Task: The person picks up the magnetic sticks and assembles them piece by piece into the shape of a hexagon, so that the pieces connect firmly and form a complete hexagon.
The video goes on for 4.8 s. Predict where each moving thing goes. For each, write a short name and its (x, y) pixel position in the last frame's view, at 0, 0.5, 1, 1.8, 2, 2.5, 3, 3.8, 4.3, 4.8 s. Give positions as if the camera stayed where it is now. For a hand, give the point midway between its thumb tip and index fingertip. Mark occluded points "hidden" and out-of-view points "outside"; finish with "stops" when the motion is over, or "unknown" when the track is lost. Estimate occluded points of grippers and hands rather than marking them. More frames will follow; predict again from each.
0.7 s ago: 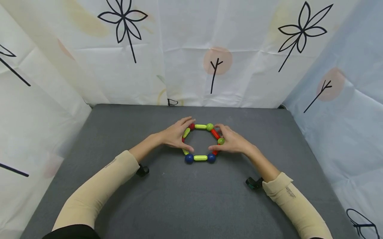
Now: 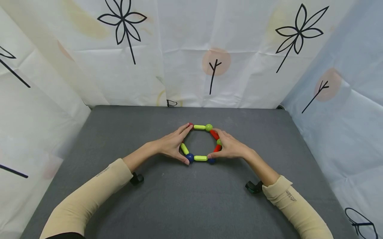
left hand: (191, 143) (191, 124) (190, 126) (186, 130) (187, 131) (185, 131) (188, 132) (189, 134) (188, 135) (186, 143)
right hand: (209, 141) (207, 129) (210, 129) (213, 136) (212, 135) (211, 137) (211, 137) (207, 135) (206, 138) (209, 145)

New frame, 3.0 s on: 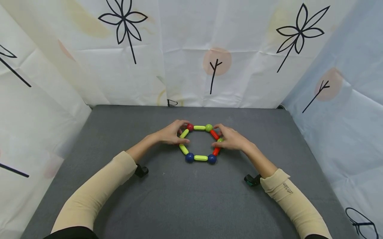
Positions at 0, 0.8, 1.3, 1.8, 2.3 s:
left hand: (188, 132) (190, 134) (188, 135) (187, 143) (184, 139)
right hand: (212, 137) (208, 135) (207, 137) (209, 144) (210, 144)

